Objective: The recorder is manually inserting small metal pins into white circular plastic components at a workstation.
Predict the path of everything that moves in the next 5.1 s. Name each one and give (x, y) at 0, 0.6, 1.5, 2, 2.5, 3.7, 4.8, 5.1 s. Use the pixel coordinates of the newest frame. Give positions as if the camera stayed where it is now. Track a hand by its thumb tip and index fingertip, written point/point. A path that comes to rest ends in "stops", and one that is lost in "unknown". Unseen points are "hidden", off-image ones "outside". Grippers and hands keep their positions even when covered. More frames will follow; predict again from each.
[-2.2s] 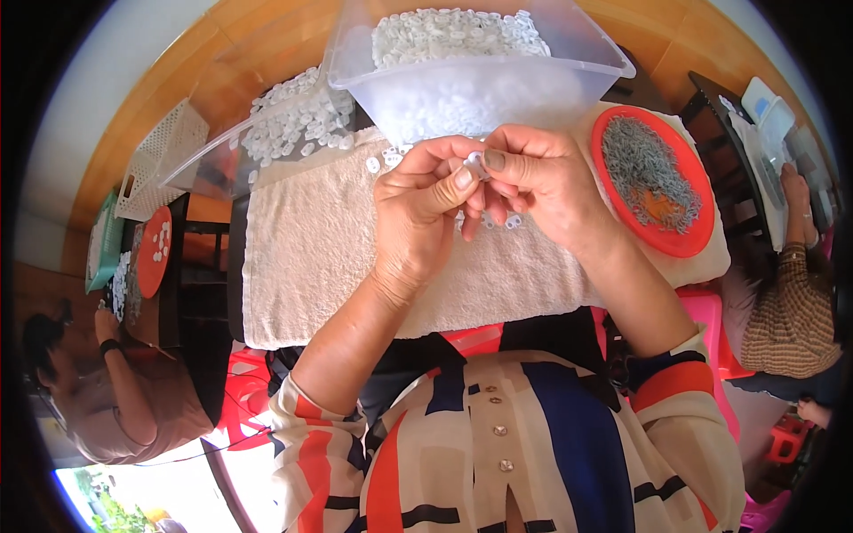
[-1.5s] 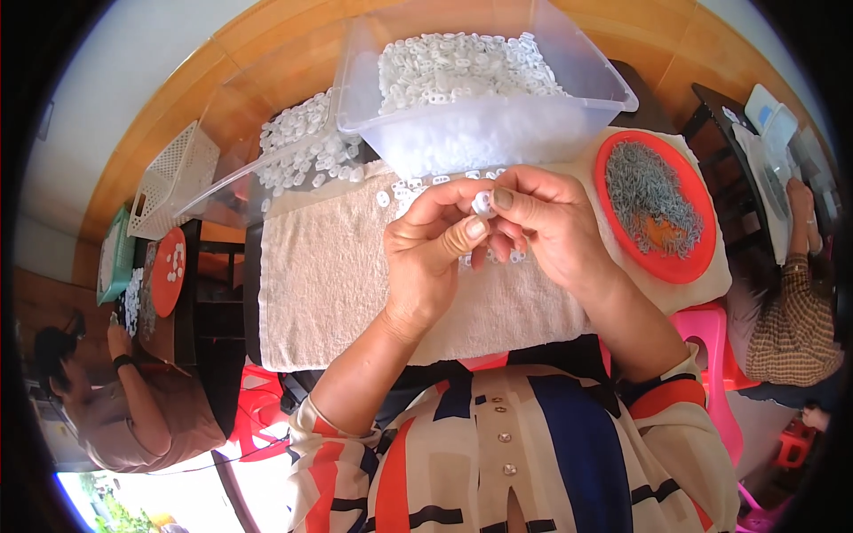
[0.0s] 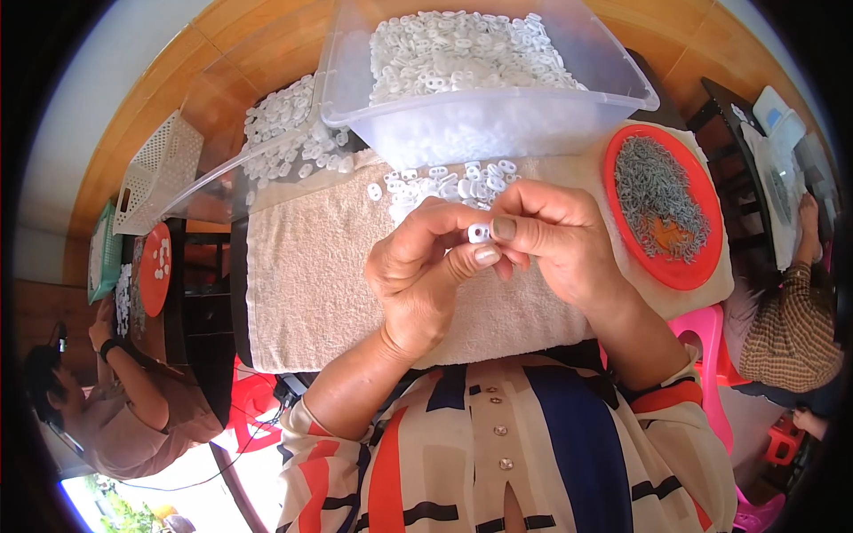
small white plastic component: hidden hidden hidden hidden (508, 231) (502, 224) (482, 198) (480, 203)
left hand: (493, 251)/(491, 226) (490, 252)/(483, 215) (500, 242)/(506, 239) (521, 255)/(527, 248) (505, 228)/(513, 218) (504, 219)/(509, 203) (475, 198)/(477, 182) (472, 200)/(467, 183)
right hand: (496, 221)/(497, 239) (499, 202)/(489, 219) (571, 144)/(560, 153) (594, 216)/(590, 214) (595, 220)/(590, 219) (565, 223)/(556, 218) (506, 193)/(506, 186) (508, 191)/(507, 184)

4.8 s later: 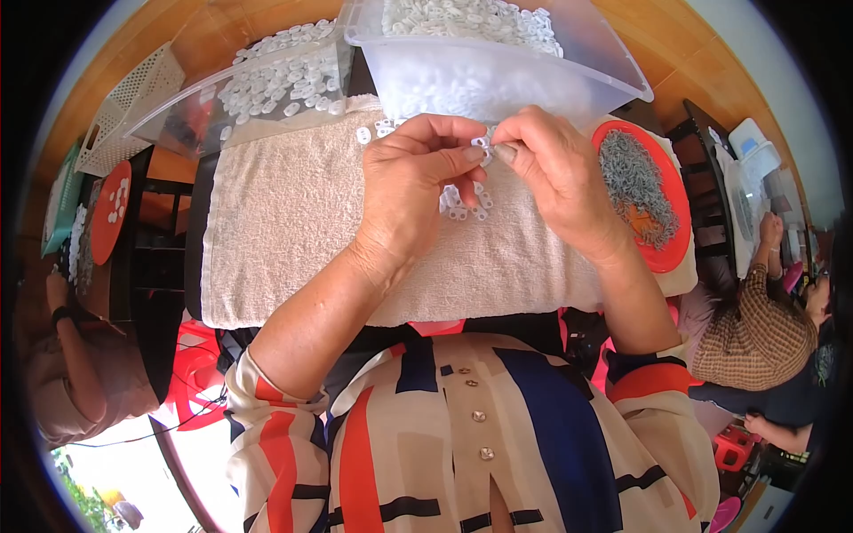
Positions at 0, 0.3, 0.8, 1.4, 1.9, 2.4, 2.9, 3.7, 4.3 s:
small white plastic component: (482, 148) (481, 152) (478, 154) (484, 146) (477, 151) (471, 144) (476, 147) (476, 159) (300, 68)
left hand: (476, 147)/(479, 133) (474, 148)/(471, 131) (476, 150)/(471, 127) (480, 143)/(481, 143) (477, 150)/(474, 154) (468, 145)/(469, 148) (475, 147)/(475, 151) (478, 161)/(476, 165) (295, 70)/(297, 73)
right hand: (507, 148)/(509, 139) (509, 145)/(511, 138) (500, 147)/(503, 144) (510, 146)/(511, 141) (504, 162)/(498, 151) (510, 138)/(508, 135) (504, 154)/(502, 146) (502, 161)/(494, 157) (391, 127)/(389, 121)

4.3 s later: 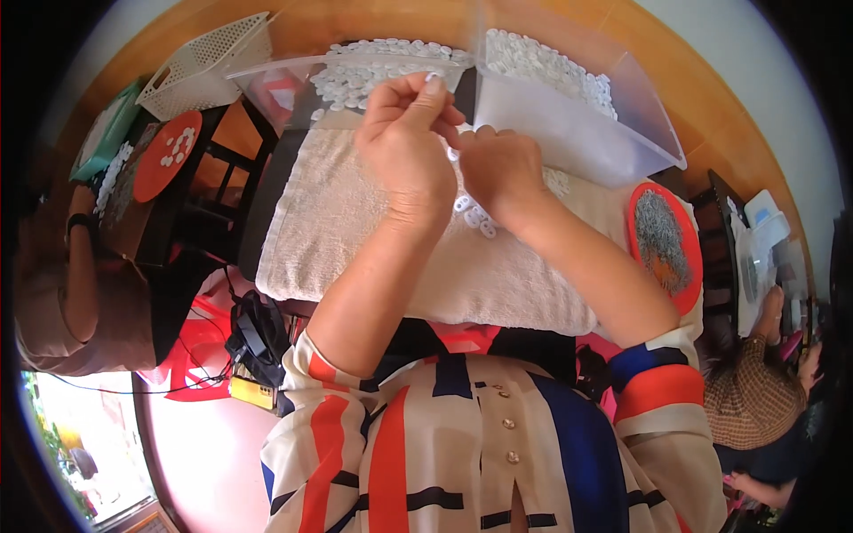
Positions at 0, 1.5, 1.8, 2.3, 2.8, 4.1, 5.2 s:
small white plastic component: (435, 79) (544, 164) (545, 165) (547, 167) (548, 169) (545, 168) (555, 173)
left hand: (430, 78)/(429, 82) (540, 164)/(537, 169) (544, 165)/(539, 171) unknown
right hand: (474, 153)/(472, 148) (568, 167)/(558, 162) (568, 169)/(561, 163) (567, 173)/(564, 166) (569, 174)/(559, 163) (576, 171)/(560, 164) (570, 177)/(566, 167)

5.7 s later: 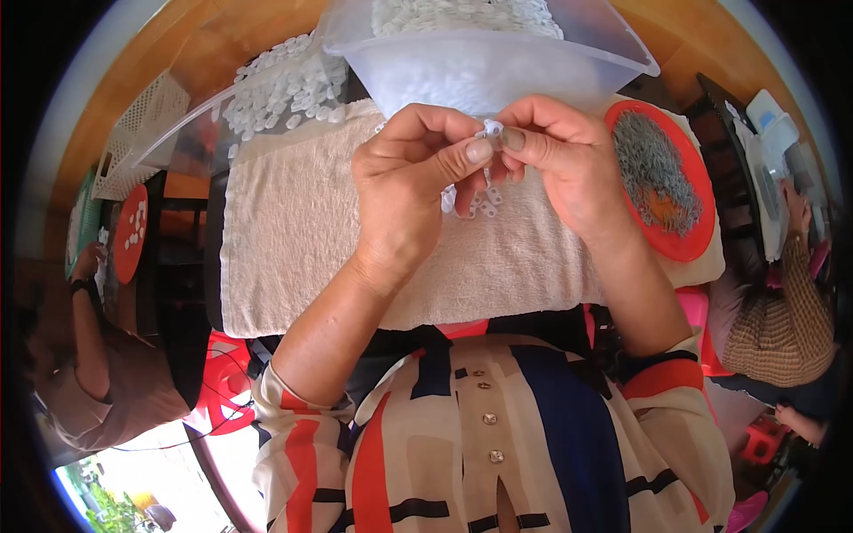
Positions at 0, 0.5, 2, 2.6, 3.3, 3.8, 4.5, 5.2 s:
small white plastic component: (488, 133) (488, 148) (208, 5) hidden hidden hidden hidden hidden
small white plastic cap: (493, 128) (490, 144) (208, 4) hidden hidden hidden hidden hidden
left hand: (484, 137)/(481, 131) (495, 157)/(498, 132) (213, 14)/(210, 3) (475, 198)/(481, 196) (488, 207)/(495, 201) (493, 200)/(500, 196) (470, 124)/(472, 111) (467, 124)/(475, 121)
right hand: (508, 129)/(495, 132) (508, 138)/(496, 158) (536, 98)/(514, 140) (562, 96)/(552, 111) (597, 175)/(594, 173) (595, 163)/(589, 155) (501, 118)/(497, 114) (499, 137)/(496, 128)

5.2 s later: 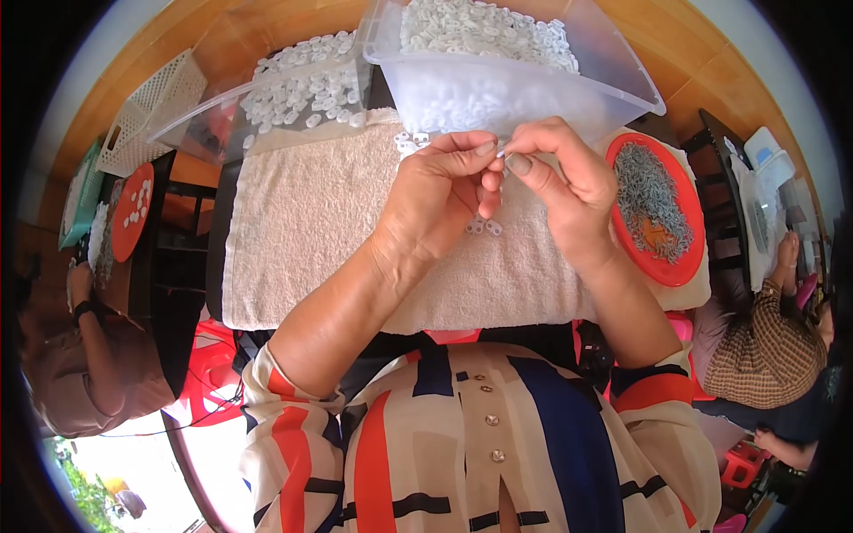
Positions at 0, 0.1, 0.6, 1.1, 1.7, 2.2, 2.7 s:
left hand: (487, 144)/(493, 142) (492, 147)/(501, 146) (489, 148)/(498, 152) (487, 146)/(494, 151) (490, 151)/(496, 151) (484, 154)/(483, 156) (486, 154)/(483, 155)

